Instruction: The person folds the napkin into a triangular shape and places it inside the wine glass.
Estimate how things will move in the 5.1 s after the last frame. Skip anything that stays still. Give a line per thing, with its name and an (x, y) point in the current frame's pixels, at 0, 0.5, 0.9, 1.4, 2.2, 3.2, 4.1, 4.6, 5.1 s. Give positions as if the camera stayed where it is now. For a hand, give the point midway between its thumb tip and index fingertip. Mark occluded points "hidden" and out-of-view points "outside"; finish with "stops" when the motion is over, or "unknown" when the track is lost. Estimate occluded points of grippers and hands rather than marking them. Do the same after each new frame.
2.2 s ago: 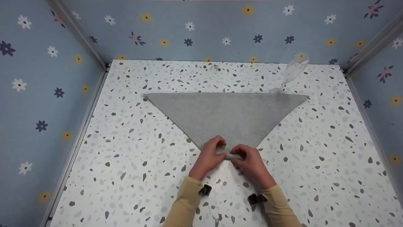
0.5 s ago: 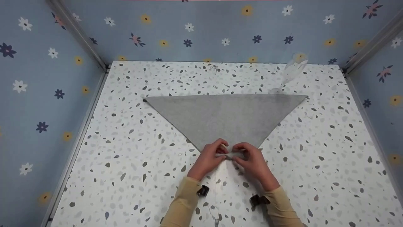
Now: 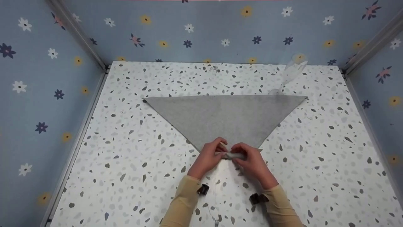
right hand: (228, 151) (227, 149) (228, 149) (228, 152) (228, 154) (227, 150) (228, 151) (236, 149) (234, 152)

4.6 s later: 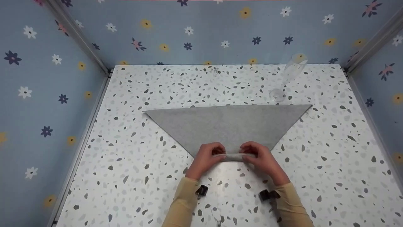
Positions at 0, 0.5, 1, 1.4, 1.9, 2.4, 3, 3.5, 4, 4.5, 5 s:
left hand: (222, 151) (221, 149) (214, 148) (219, 148) (218, 147) (218, 144) (219, 143) (217, 146) (217, 145) stops

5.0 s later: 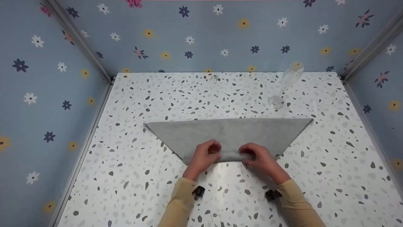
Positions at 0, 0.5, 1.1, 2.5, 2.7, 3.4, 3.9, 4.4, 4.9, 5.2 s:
right hand: (236, 153) (236, 148) (236, 150) (236, 149) (236, 148) (236, 143) (236, 146) (237, 147) stops

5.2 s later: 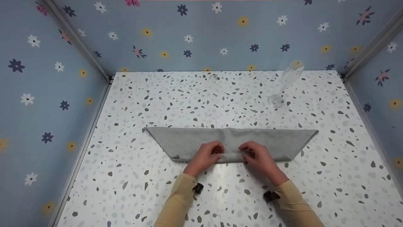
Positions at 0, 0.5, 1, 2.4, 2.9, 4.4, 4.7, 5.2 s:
left hand: (220, 151) (219, 148) (221, 148) (219, 143) (217, 139) (220, 146) (220, 148) (219, 144)

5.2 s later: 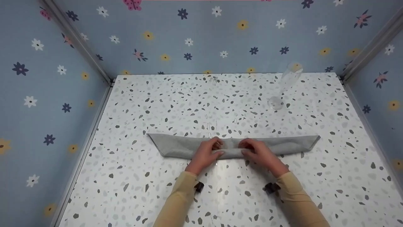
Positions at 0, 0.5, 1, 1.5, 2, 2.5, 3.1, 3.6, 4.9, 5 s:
left hand: (219, 146) (218, 143) (222, 144) (222, 144) (222, 143) (223, 140) (223, 140) (216, 137) (224, 140) (224, 140)

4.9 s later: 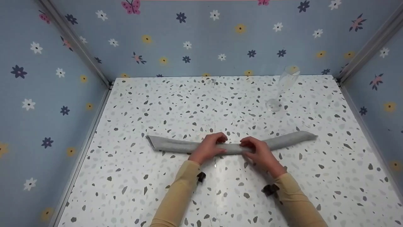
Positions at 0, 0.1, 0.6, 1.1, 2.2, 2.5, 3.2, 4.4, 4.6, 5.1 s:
gray cloth napkin: (232, 149) (232, 149) (233, 150) (234, 149) (234, 150) (235, 150) (235, 149) (240, 120) (243, 115) (243, 114)
left hand: (222, 142) (223, 142) (225, 143) (227, 143) (227, 145) (227, 145) (228, 143) (232, 113) (234, 110) (233, 109)
right hand: (237, 144) (237, 144) (236, 144) (237, 144) (237, 144) (237, 144) (237, 143) (240, 118) (242, 111) (243, 105)

